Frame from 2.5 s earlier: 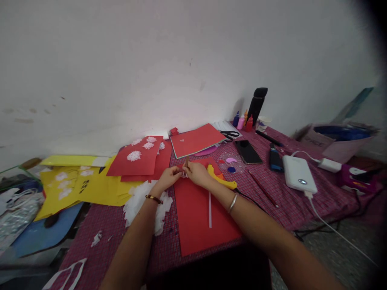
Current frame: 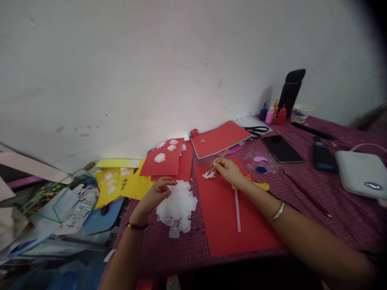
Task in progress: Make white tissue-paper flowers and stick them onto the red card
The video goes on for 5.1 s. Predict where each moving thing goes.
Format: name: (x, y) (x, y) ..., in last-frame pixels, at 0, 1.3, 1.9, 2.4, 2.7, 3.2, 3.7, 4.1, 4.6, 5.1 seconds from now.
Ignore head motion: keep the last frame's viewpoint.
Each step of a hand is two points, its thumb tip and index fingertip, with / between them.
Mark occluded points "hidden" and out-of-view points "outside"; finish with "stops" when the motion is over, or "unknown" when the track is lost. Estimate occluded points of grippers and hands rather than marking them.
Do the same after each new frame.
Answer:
white tissue square: hidden hidden (190, 174) (197, 174) (197, 173) (195, 171) (196, 172) (204, 174) (206, 164) (204, 171)
left hand: (173, 192)/(178, 185) (164, 192)/(168, 181) (192, 170)/(191, 173) (200, 175)/(198, 171) (199, 174)/(197, 170) (194, 175)/(190, 171) (197, 174)/(195, 173) (201, 175)/(202, 172) (202, 165)/(204, 167) (201, 171)/(203, 172)
right hand: (213, 163)/(213, 167) (213, 164)/(213, 168) (215, 161)/(211, 162) (209, 165)/(209, 167) (209, 165)/(208, 167) (211, 163)/(209, 164) (208, 166)/(208, 166) (210, 165)/(210, 172) (217, 157)/(213, 157) (212, 161)/(212, 164)

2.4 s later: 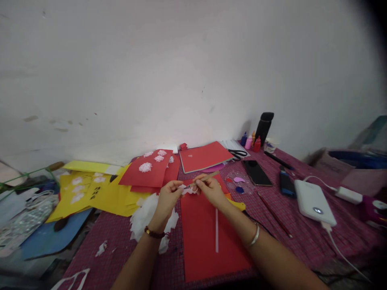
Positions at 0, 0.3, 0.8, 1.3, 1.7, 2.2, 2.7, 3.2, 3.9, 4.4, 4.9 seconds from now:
thin wooden stick: (203, 180) (204, 179) (205, 177) (204, 179) (207, 179) (208, 173) (204, 176) (207, 176) (208, 175) (201, 178) (198, 179)
white tissue square: (183, 188) (184, 187) (182, 184) (182, 186) (190, 188) (193, 178) (190, 185) (195, 189) (196, 188) (194, 187) (192, 187)
left hand: (186, 189)/(184, 184) (185, 188)/(183, 184) (181, 189)/(177, 184) (183, 188)/(182, 186) (187, 189)/(188, 186) (189, 179)/(191, 181) (188, 185)/(189, 187) (190, 186)/(193, 183) (194, 190)/(191, 189) (192, 187)/(190, 189) (191, 184)/(190, 189)
right hand: (196, 180)/(195, 182) (196, 180)/(195, 182) (198, 178)/(196, 179) (195, 181)/(195, 180) (197, 179)/(197, 187) (204, 173)/(201, 172) (200, 177)/(198, 179) (199, 177)/(200, 184) (202, 177)/(203, 182) (198, 183)/(196, 186) (194, 184)/(194, 186)

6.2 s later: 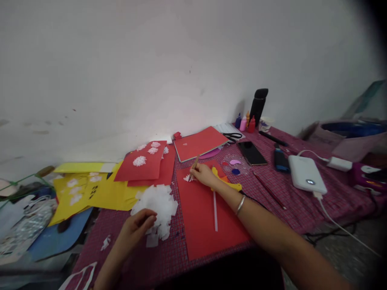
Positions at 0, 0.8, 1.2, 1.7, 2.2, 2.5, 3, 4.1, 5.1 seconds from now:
thin wooden stick: (194, 167) (199, 166) (203, 160) (207, 157) (199, 165) stops
white tissue square: (152, 241) (152, 241) (163, 214) (175, 182) (182, 178) (183, 179) (183, 178) (186, 180) (192, 179)
left hand: (156, 217)/(158, 218) (144, 254)/(150, 246) (146, 247)/(154, 240) (178, 184)/(175, 187) (188, 181)/(186, 180) (189, 182)/(188, 180) (184, 181)/(186, 182) (184, 182)/(184, 184) (189, 184)/(188, 186)
right hand: (192, 171)/(192, 175) (192, 169)/(194, 173) (197, 162)/(199, 165) (201, 157)/(201, 162) (193, 165)/(193, 169) (193, 166)/(193, 169) (193, 166)/(192, 168) (191, 168)/(192, 173) (196, 169)/(196, 173)

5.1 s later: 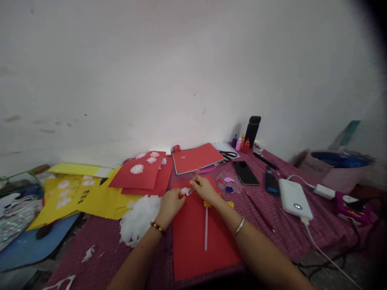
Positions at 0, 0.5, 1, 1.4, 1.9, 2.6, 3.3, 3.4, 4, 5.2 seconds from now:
thin wooden stick: (195, 179) (192, 182) (188, 182) (199, 172) (188, 188) (189, 185) (187, 188) (187, 188) (187, 187) (192, 179)
left hand: (183, 197)/(182, 199) (180, 191)/(181, 193) (180, 191)/(180, 194) (180, 190)/(180, 192) (149, 228)/(151, 230) (149, 213)/(146, 222) (148, 216)/(148, 215) (150, 218)/(152, 220) (163, 227)/(166, 224) (178, 195)/(178, 194)
right hand: (191, 182)/(191, 186) (189, 185)/(187, 188) (187, 185)/(187, 188) (195, 175)/(195, 180) (182, 192)/(185, 197) (185, 189)/(187, 192) (182, 191)/(184, 195) (182, 192)/(184, 195) (181, 192)/(183, 195) (187, 180)/(187, 184)

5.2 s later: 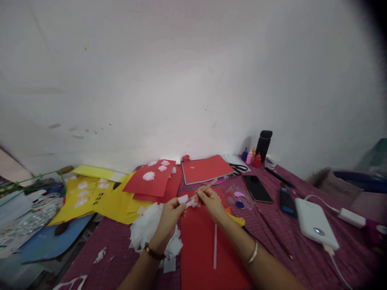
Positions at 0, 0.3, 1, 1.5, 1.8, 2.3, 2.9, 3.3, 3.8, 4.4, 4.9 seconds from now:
white tissue square: (183, 199) (183, 200) (182, 204) (180, 206) (180, 206) (185, 205) (183, 208) (184, 208) (183, 203) (187, 204) (189, 204)
left hand: (188, 204)/(188, 204) (188, 206)/(188, 203) (180, 201)/(183, 206) (184, 206)/(181, 205) (183, 209)/(181, 199) (183, 208)/(184, 207) (185, 212)/(184, 212) (183, 211)/(182, 210) (182, 206)/(182, 205) (183, 207)/(183, 208) (186, 211)/(188, 207)
right hand: (198, 190)/(198, 194) (199, 190)/(198, 193) (194, 194)/(194, 195) (192, 197)/(192, 200) (193, 197)/(192, 199) (194, 197)/(192, 199) (194, 195)/(193, 197) (194, 195)/(193, 197) (195, 195)/(193, 196) (193, 200)/(191, 196) (194, 200)/(192, 201)

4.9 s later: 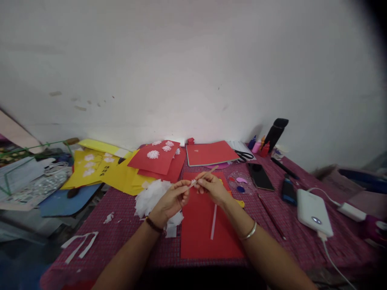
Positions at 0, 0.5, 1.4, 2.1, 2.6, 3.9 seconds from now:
white tissue square: (185, 195) (185, 195) (185, 195) (185, 195) (185, 195) (189, 175)
left hand: (190, 189)/(191, 186) (189, 182)/(194, 182) (191, 182)/(192, 184) (190, 183)/(192, 185) (173, 187)/(174, 189) (188, 176)/(188, 180)
right hand: (198, 180)/(197, 180) (203, 173)/(204, 176) (197, 179)/(197, 181) (203, 173)/(202, 177) (200, 177)/(200, 182) (202, 173)/(202, 177)

